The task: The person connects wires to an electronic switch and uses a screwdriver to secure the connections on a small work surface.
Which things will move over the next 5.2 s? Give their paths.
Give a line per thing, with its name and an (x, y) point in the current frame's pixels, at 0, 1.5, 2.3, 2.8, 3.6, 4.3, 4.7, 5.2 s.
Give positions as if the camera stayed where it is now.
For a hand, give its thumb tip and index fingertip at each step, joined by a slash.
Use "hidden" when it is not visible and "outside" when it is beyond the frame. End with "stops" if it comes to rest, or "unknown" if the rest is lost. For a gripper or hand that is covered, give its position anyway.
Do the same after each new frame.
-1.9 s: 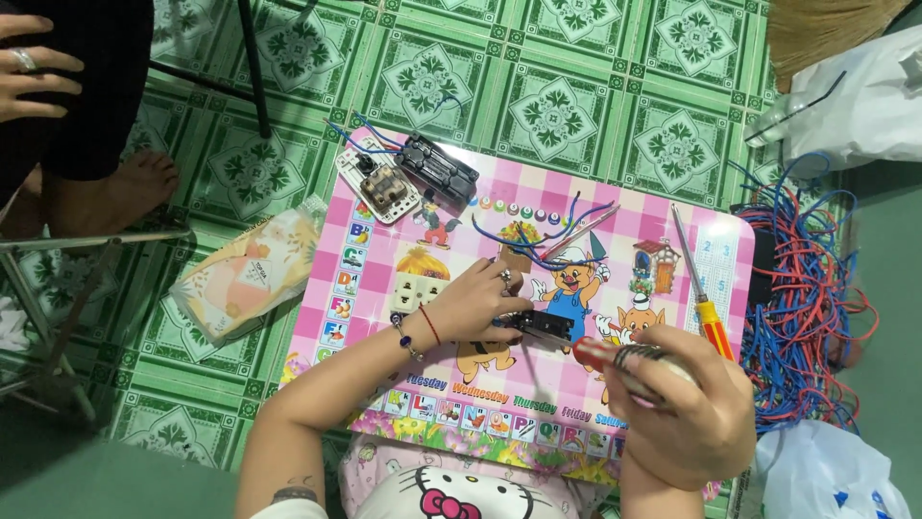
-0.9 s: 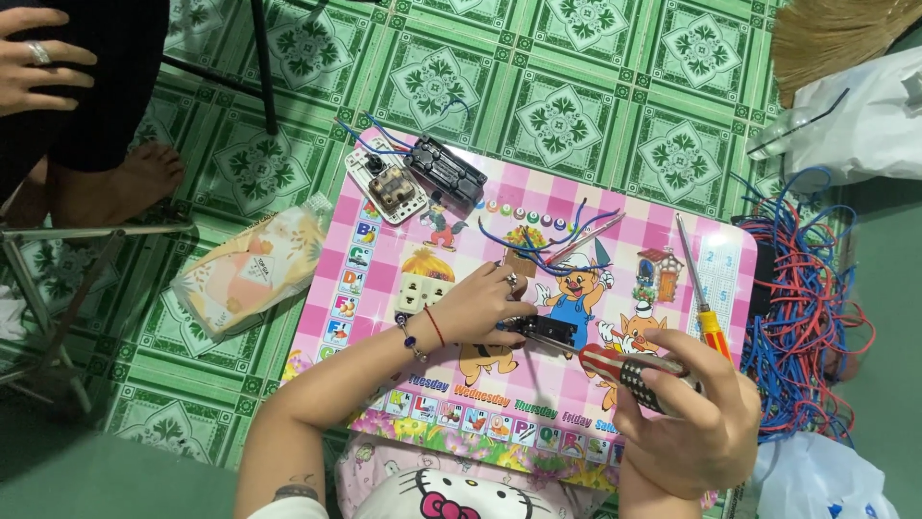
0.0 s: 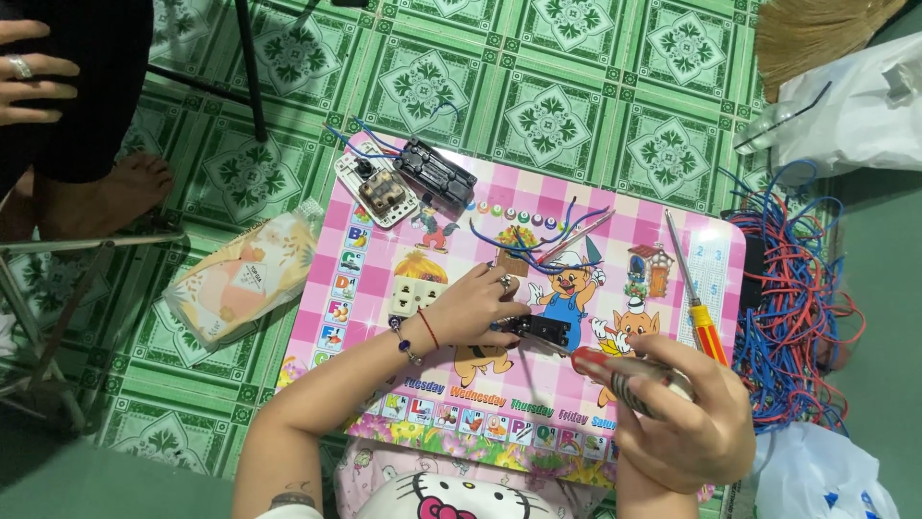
screwdriver with stars-and-stripes handle: (617, 371) (619, 362) (694, 346) (623, 324) (618, 314) stops
left hand: (515, 337)/(525, 310) (504, 331)/(500, 321) (510, 311)/(505, 306) (512, 321)/(512, 312) (511, 328)/(505, 318) (512, 329)/(508, 322) (514, 323)/(510, 318) (518, 324)/(511, 320)
right hand: (617, 404)/(636, 381) (618, 376)/(641, 370) (697, 376)/(740, 408) (631, 364)/(625, 361) (514, 326)/(519, 313) (519, 326)/(525, 325) (550, 342)/(557, 311) (548, 338)/(548, 312)

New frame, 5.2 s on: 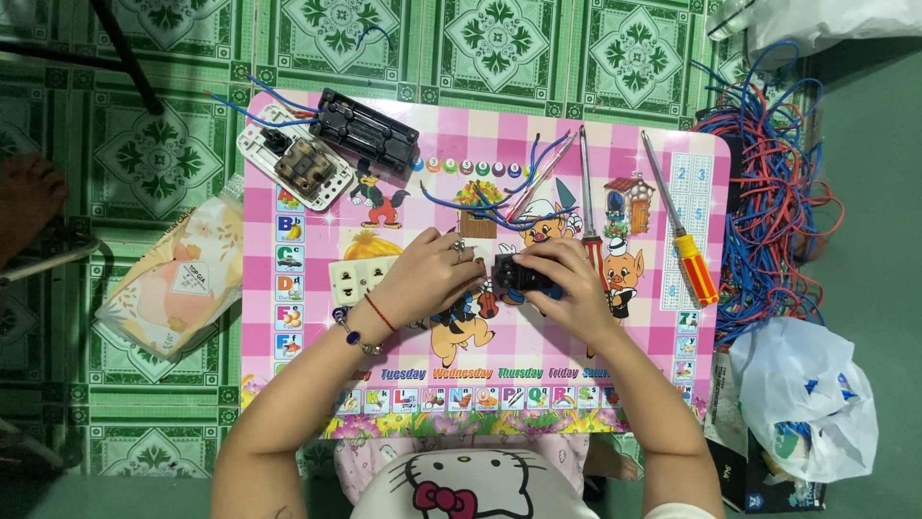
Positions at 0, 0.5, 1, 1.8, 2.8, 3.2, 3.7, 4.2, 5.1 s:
small black switch: (523, 274) (521, 274) (514, 274) (508, 281) (505, 280) (495, 275) (498, 267) (499, 277) (499, 282)
left hand: (484, 276)/(477, 271) (486, 279)/(476, 274) (485, 279)/(475, 274) (480, 286)/(477, 271) (471, 263)/(479, 250) (468, 267)/(477, 252) (467, 270)/(470, 266) (466, 273)/(468, 266) (476, 271)/(463, 267)
right hand: (519, 283)/(516, 257) (517, 282)/(513, 259) (513, 286)/(505, 276) (505, 290)/(502, 269) (493, 300)/(494, 255) (478, 255)/(476, 248) (483, 273)/(481, 257) (482, 265)/(483, 260) (484, 265)/(482, 261)

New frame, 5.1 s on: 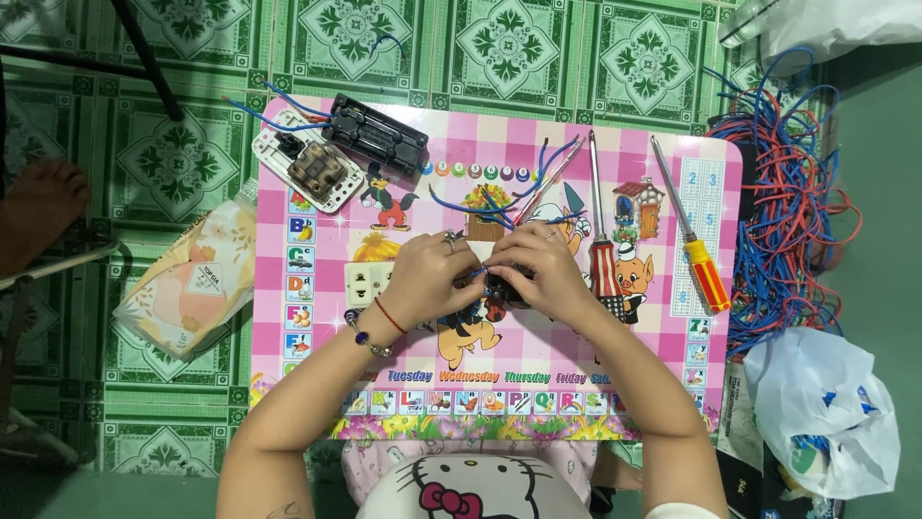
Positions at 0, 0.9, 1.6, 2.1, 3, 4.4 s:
right hand: (493, 267)/(491, 263) (525, 305)/(522, 272) (528, 302)/(522, 268) (527, 300)/(521, 270) (535, 301)/(528, 272) (496, 272)/(495, 270)

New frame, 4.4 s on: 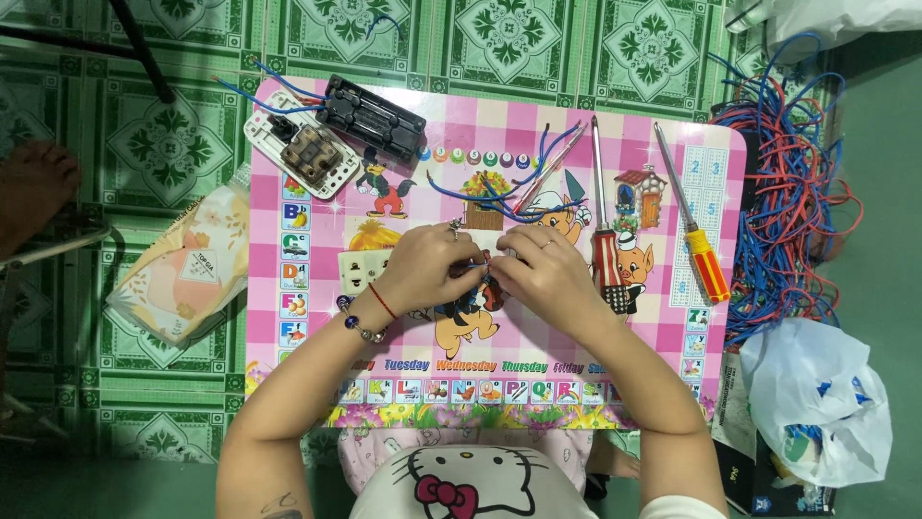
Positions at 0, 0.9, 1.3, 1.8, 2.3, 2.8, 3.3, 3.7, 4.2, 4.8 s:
left hand: (480, 270)/(475, 264) (478, 273)/(475, 265) (470, 287)/(476, 261) (470, 282)/(474, 258) (478, 274)/(479, 257) (473, 255)/(477, 253) stops
right hand: (496, 261)/(495, 259) (522, 305)/(517, 249) (542, 293)/(530, 260) (536, 295)/(529, 265) (538, 295)/(526, 265) (527, 288)/(529, 258) (524, 282)/(529, 253) (523, 282)/(526, 256) (520, 285)/(522, 258) (514, 283)/(516, 260)

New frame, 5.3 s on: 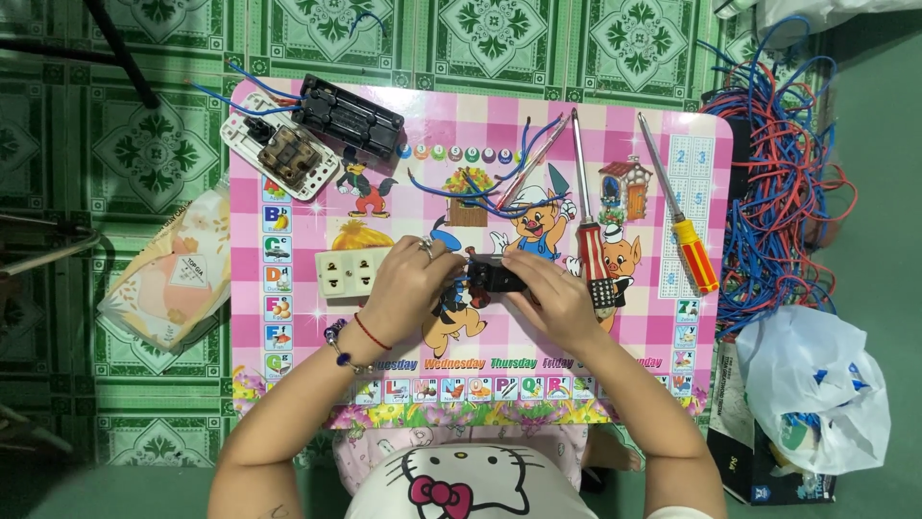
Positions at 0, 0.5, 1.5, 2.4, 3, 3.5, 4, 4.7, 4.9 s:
screwdriver with stars-and-stripes handle: (589, 236) (589, 236) (589, 236) (589, 236) (589, 236) (589, 236) (659, 244) (595, 279) (587, 282)
left hand: (460, 265)/(461, 263) (461, 265)/(462, 265) (463, 264)/(459, 266) (474, 271)/(470, 257) (460, 266)/(458, 267) (464, 266)/(467, 256) (481, 292)/(479, 260) (467, 274)/(470, 259) (465, 268)/(466, 265)
right hand: (505, 284)/(504, 261) (504, 285)/(501, 261) (503, 290)/(500, 261) (503, 291)/(500, 262) (504, 291)/(501, 264) (518, 298)/(538, 242) (671, 290)/(695, 267) (623, 281)/(685, 257) (574, 290)/(653, 264)

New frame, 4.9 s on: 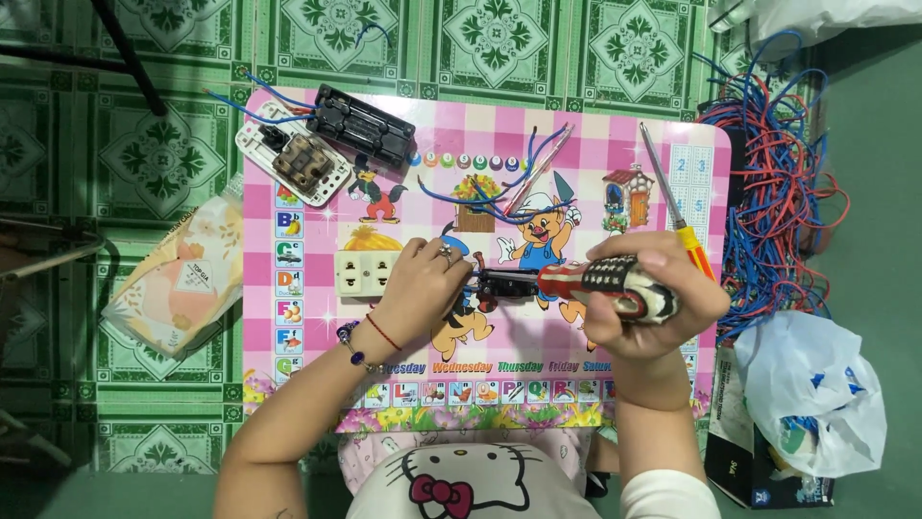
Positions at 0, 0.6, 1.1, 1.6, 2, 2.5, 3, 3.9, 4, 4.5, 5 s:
screwdriver with stars-and-stripes handle: (591, 283) (580, 292) (577, 296) (572, 294) (565, 303) (564, 300) (560, 304) (575, 290) (579, 283) (574, 310) (583, 302)
left hand: (466, 273)/(468, 269) (468, 277)/(485, 265) (468, 275)/(489, 269) (470, 274)/(485, 271) (472, 272)/(484, 272) (471, 272)/(483, 271) (467, 275)/(484, 264) (467, 271)/(482, 258) (467, 268)/(475, 255) (467, 269)/(484, 250) (469, 269)/(486, 256)
right hand: (577, 292)/(653, 266) (568, 322)/(639, 293) (555, 341)/(633, 291) (566, 324)/(624, 294) (552, 366)/(607, 310) (579, 354)/(600, 329) (555, 343)/(586, 341) (585, 328)/(640, 319) (588, 314)/(644, 307) (603, 374)/(627, 350) (582, 349)/(646, 325)

